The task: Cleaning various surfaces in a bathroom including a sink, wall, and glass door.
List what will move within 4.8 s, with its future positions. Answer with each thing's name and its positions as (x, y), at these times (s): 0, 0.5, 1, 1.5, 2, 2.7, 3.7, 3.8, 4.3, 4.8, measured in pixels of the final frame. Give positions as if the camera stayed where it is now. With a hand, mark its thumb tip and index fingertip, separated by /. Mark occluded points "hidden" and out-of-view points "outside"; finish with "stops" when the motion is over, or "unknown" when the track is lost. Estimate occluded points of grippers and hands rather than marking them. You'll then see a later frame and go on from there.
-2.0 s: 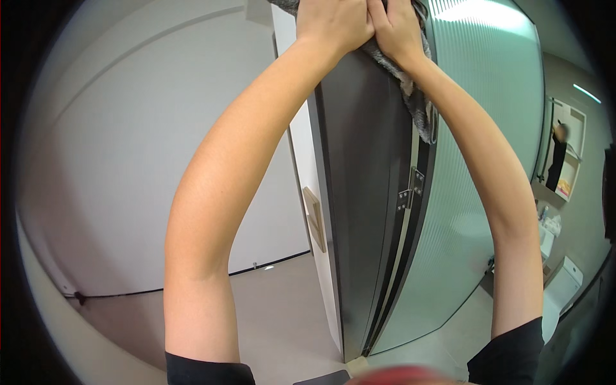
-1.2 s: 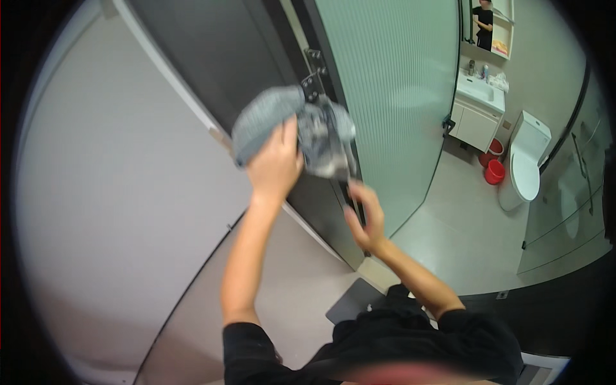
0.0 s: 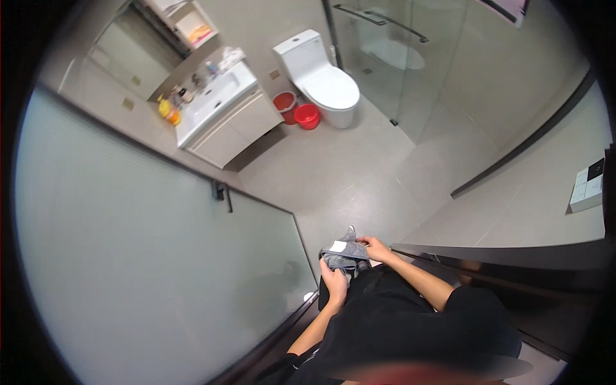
gray cleaning cloth: (345, 256) (327, 186) (299, 133) (278, 106) (252, 91) (249, 84) (245, 82) (247, 85) (242, 73) (253, 88)
left hand: (338, 269)/(330, 253) (316, 194)/(312, 179) (282, 129)/(288, 124) (273, 113)/(266, 103) (238, 106)/(237, 109) (195, 143)/(192, 159) stops
right hand: (354, 249)/(353, 240) (340, 176)/(337, 185) (304, 118)/(290, 128) (273, 94)/(271, 106) (249, 87)/(254, 90) (248, 95)/(242, 85) (243, 88)/(242, 83) (243, 92)/(244, 86) (240, 77)/(238, 72) (253, 96)/(247, 91)

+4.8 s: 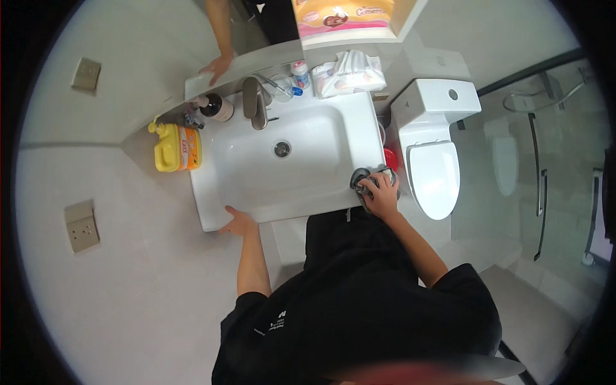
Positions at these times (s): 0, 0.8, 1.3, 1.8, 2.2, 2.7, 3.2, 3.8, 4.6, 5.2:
gray cleaning cloth: (371, 181) (368, 174) (359, 116) (367, 155) (359, 132) (361, 126) (371, 179) (359, 145) (360, 154) (354, 128)
right hand: (365, 195)/(361, 184) (363, 186)/(359, 174) (349, 125)/(349, 111) (359, 170)/(356, 157) (348, 144)/(346, 131) (352, 135)/(353, 122) (363, 190)/(363, 177) (349, 156)/(351, 143) (351, 166)/(352, 153) (344, 139)/(345, 126)

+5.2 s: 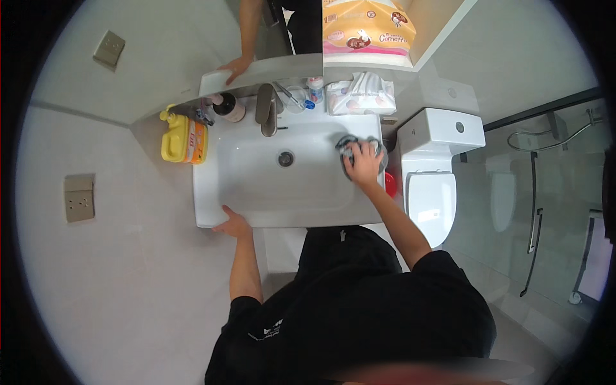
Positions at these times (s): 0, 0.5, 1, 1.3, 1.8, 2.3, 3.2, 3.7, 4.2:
gray cleaning cloth: (358, 149) (365, 166) (364, 181) (364, 178) (362, 178) (361, 137) (360, 133) (361, 176) (360, 157)
right hand: (346, 159)/(350, 146) (355, 176)/(359, 162) (352, 190)/(357, 177) (353, 189)/(358, 175) (350, 189)/(356, 175) (349, 144)/(356, 132) (351, 139)/(357, 124) (347, 185)/(368, 164) (345, 168)/(362, 144)

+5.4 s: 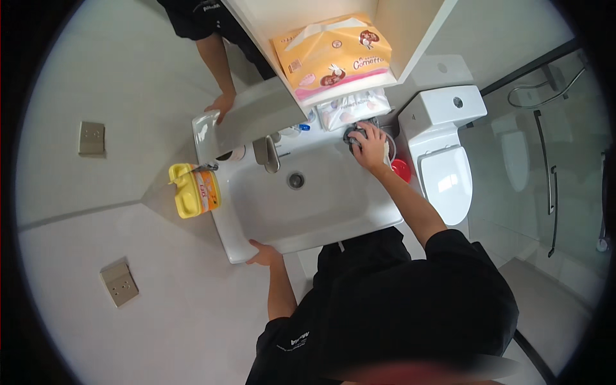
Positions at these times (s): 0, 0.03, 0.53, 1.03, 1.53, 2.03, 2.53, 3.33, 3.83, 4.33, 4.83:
gray cleaning cloth: (362, 135) (362, 136) (371, 196) (362, 139) (376, 193) (360, 138) (376, 206) (342, 222) (258, 237) (250, 232) (375, 189)
left hand: (252, 239)/(247, 263) (252, 239)/(246, 263) (253, 236)/(243, 258) (255, 236)/(247, 260) (254, 236)/(247, 258) (256, 236)/(248, 260) (256, 233)/(248, 254) (260, 234)/(251, 255) (280, 281)/(282, 281) (290, 284)/(290, 283) (254, 247)/(261, 242)
right hand: (355, 148)/(353, 136) (355, 148)/(352, 137) (360, 206)/(365, 199) (349, 153)/(354, 130) (367, 206)/(370, 185) (350, 149)/(355, 127) (368, 216)/(370, 199) (337, 236)/(333, 220) (261, 252)/(247, 239) (255, 247)/(243, 236) (366, 204)/(366, 186)

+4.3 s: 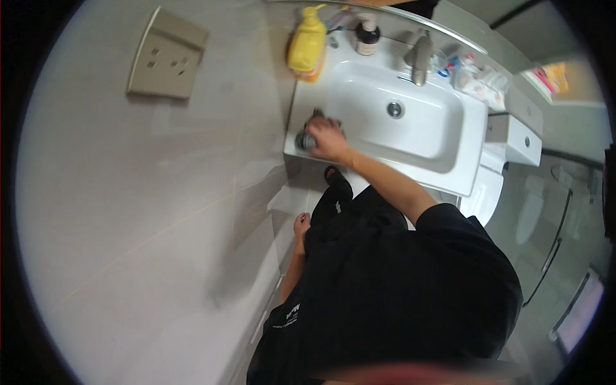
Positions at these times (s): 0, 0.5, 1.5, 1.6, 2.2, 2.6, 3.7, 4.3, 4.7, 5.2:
gray cleaning cloth: (317, 133) (455, 158) (452, 136) (456, 115) (450, 164) (458, 125) (455, 136) (459, 113) (454, 150) (455, 128)
left hand: (306, 212)/(304, 213) (296, 154)/(302, 154) (498, 192)/(502, 187) (556, 269)/(569, 267) (335, 191)/(335, 197) (301, 172)/(297, 172) (301, 163)/(297, 164) (302, 164)/(297, 166) (309, 165)/(306, 169) (305, 160)/(301, 162)
right hand: (312, 152)/(307, 133) (441, 166)/(451, 151) (443, 147)/(452, 131) (445, 127)/(453, 110) (440, 172)/(451, 157) (445, 130)/(458, 116) (444, 144)/(456, 128) (447, 118)/(461, 104) (443, 157)/(456, 142) (444, 136)/(455, 120)

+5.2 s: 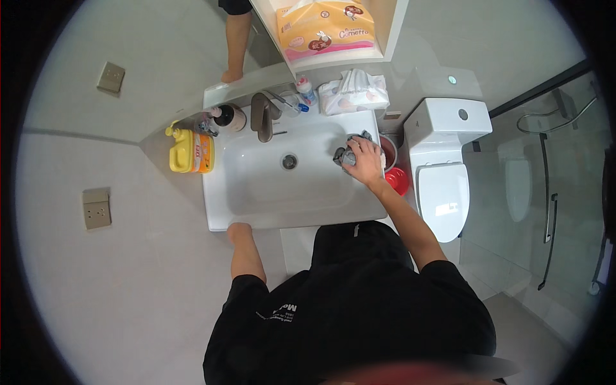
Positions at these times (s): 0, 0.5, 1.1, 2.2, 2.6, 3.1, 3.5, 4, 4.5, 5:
gray cleaning cloth: (353, 152) (356, 164) (357, 173) (357, 183) (349, 144) (356, 168) (357, 144) (358, 190) (353, 131) (359, 186)
left hand: (245, 228)/(244, 230) (244, 227)/(242, 228) (243, 229)/(241, 232) (223, 230)/(236, 228) (236, 227)/(250, 228) (276, 248)/(289, 263) (312, 249)/(308, 259) (317, 251)/(312, 246) (298, 253)/(293, 239) (283, 239)/(268, 241)
right hand: (344, 166)/(348, 144) (348, 178)/(351, 157) (348, 186)/(352, 165) (349, 193)/(353, 176) (341, 158)/(345, 135) (347, 183)/(349, 160) (346, 155)/(353, 134) (349, 197)/(357, 177) (343, 142)/(351, 122) (351, 197)/(356, 175)

